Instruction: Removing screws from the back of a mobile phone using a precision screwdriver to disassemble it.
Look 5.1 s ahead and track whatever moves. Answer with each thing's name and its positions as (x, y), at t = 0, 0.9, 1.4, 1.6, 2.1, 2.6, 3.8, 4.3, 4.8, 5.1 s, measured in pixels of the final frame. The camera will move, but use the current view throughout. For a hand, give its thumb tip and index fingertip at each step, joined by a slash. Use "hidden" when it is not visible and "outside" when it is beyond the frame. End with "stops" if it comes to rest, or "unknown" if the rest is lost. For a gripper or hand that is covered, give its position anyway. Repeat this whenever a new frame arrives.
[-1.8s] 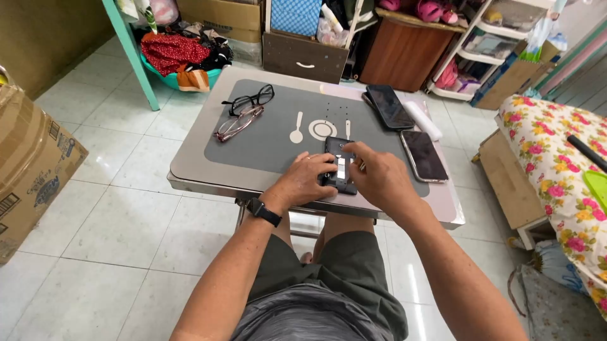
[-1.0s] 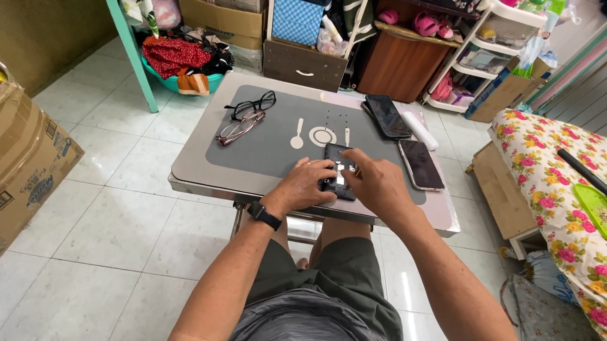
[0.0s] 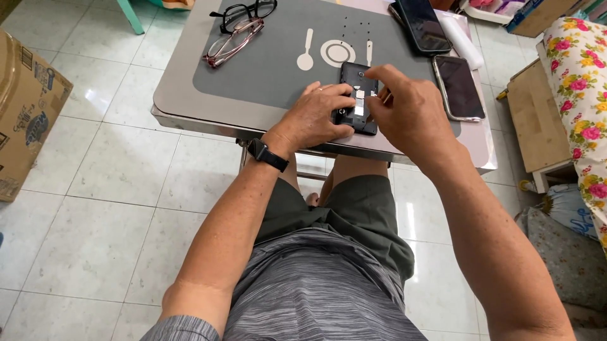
gold precision screwdriver: (386, 98) (390, 99) (392, 104) (392, 102) (389, 106) (393, 105) (423, 59) (404, 31) (397, 37) (399, 36)
left hand: (350, 131)/(362, 104) (351, 132)/(360, 105) (350, 131)/(355, 113) (351, 131)/(355, 113) (351, 131)/(355, 114) (351, 132)/(357, 113) (351, 132)/(354, 106) (342, 52)/(345, 35) (354, 50)/(356, 42) (361, 49)/(360, 49)
right hand: (377, 103)/(366, 79) (380, 106)/(377, 80) (385, 105)/(379, 81) (382, 101)/(381, 84) (386, 107)/(375, 84) (387, 107)/(381, 82) (421, 47)/(436, 21) (411, 20)/(420, 7) (401, 26)/(409, 17) (400, 26)/(407, 17)

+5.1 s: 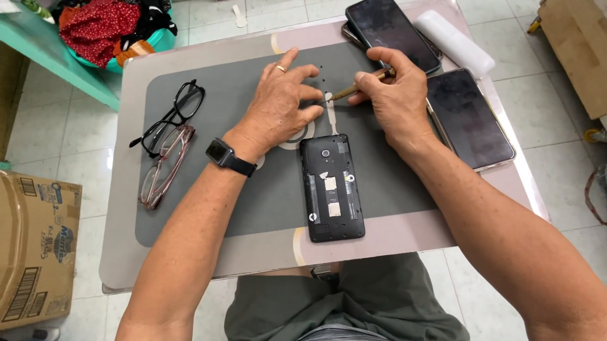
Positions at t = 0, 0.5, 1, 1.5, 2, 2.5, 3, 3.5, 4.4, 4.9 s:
gold precision screwdriver: (360, 85) (359, 87) (371, 83) (368, 86) (369, 87) (373, 86) (388, 88) (390, 98) (428, 132) (410, 168)
left hand: (319, 110)/(319, 109) (318, 103)/(323, 108) (317, 102)/(320, 110) (311, 97)/(314, 107) (319, 101)/(323, 105) (332, 99)/(332, 108) (329, 96)/(329, 102) (234, 53)/(239, 58) (268, 280)/(274, 278) (261, 306)/(267, 303)
right hand: (358, 75)/(364, 56) (357, 77)/(363, 56) (370, 70)/(377, 52) (371, 74)/(375, 54) (373, 77)/(375, 53) (374, 79)/(378, 52) (383, 70)/(393, 41) (383, 89)/(383, 51) (440, 155)/(440, 136) (416, 190)/(407, 180)

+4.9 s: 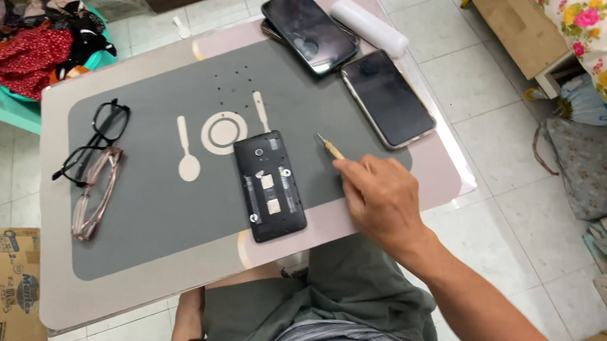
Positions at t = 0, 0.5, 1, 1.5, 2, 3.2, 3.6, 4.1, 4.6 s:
gold precision screwdriver: (338, 155) (346, 167) (366, 196) (362, 333) (375, 299) (361, 174) (368, 168) (369, 174) (355, 187)
right hand: (347, 176)/(337, 168) (350, 178)/(339, 176) (370, 206)/(360, 200) (375, 309)/(364, 297) (374, 276)/(389, 232) (352, 168)/(370, 123) (368, 161)/(383, 124) (362, 164)/(370, 127) (351, 164)/(357, 123)

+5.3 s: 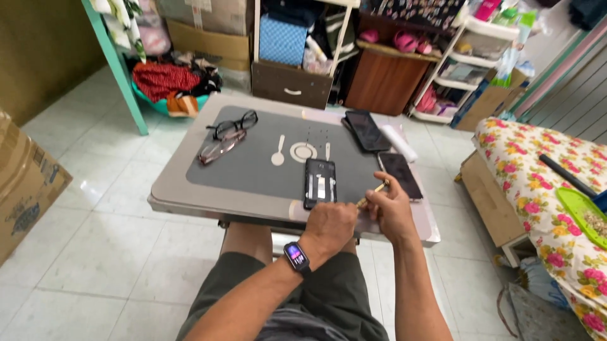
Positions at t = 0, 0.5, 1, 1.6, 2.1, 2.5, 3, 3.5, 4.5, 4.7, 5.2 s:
gold precision screwdriver: (372, 195) (376, 198) (377, 191) (379, 191) (383, 189) (387, 199) (382, 193) (362, 162) (329, 110) stops
left hand: (347, 215)/(346, 220) (357, 216)/(351, 224) (287, 172)/(281, 185) (278, 176)/(282, 182) (270, 177)/(273, 182) (285, 157)/(286, 162) (288, 135)/(286, 141) stops
right hand: (367, 193)/(376, 174) (371, 194)/(383, 177) (377, 188)/(391, 175) (379, 184)/(395, 179) (383, 184)/(404, 174) (389, 192)/(404, 183) (382, 188)/(393, 180) (410, 110)/(409, 107) (328, 107)/(336, 100) stops

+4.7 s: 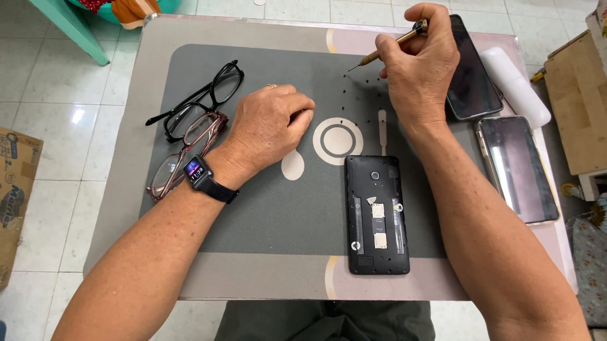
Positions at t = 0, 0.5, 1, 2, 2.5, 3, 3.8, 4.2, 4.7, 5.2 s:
gold precision screwdriver: (389, 47) (384, 50) (424, 78) (403, 149) (401, 148) (402, 152) (410, 157) (406, 161) (405, 156) (403, 156)
tiny black screw: (345, 76) (344, 76) (358, 102) (355, 157) (354, 156) (354, 159) (359, 148) (354, 158) stops
left hand: (305, 109)/(310, 113) (307, 109)/(311, 113) (307, 109)/(311, 112) (304, 109)/(306, 118) (303, 108)/(307, 120) (304, 109)/(310, 118) (321, 125)/(314, 137) (329, 139)/(320, 149) (333, 151)/(313, 163) (336, 156)/(317, 164)
right hand: (386, 41)/(405, 23) (379, 43)/(399, 24) (413, 70)/(446, 42) (390, 143)/(422, 123) (390, 143)/(421, 122) (391, 149)/(417, 127) (405, 160)/(424, 124) (411, 166)/(416, 138) stops

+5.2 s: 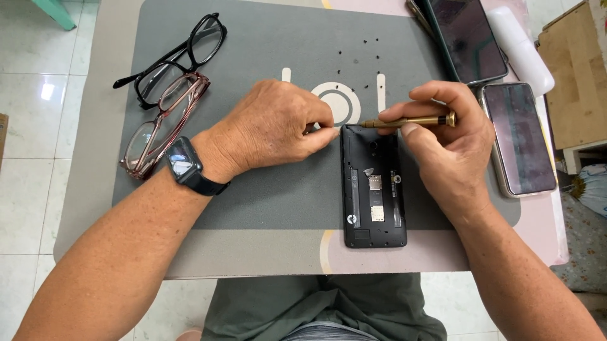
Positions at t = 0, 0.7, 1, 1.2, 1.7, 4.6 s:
gold precision screwdriver: (402, 122) (402, 133) (407, 128) (422, 111) (416, 124) (394, 126)
left hand: (328, 125)/(307, 134) (334, 121)/(318, 133) (328, 124)/(314, 134) (323, 123)/(304, 129) (325, 132)/(331, 129) outside/(507, 9)
right hand: (412, 129)/(414, 100) (407, 138)/(401, 117) (410, 132)/(417, 104) (425, 103)/(435, 86) (421, 116)/(434, 87) (392, 138)/(392, 114)

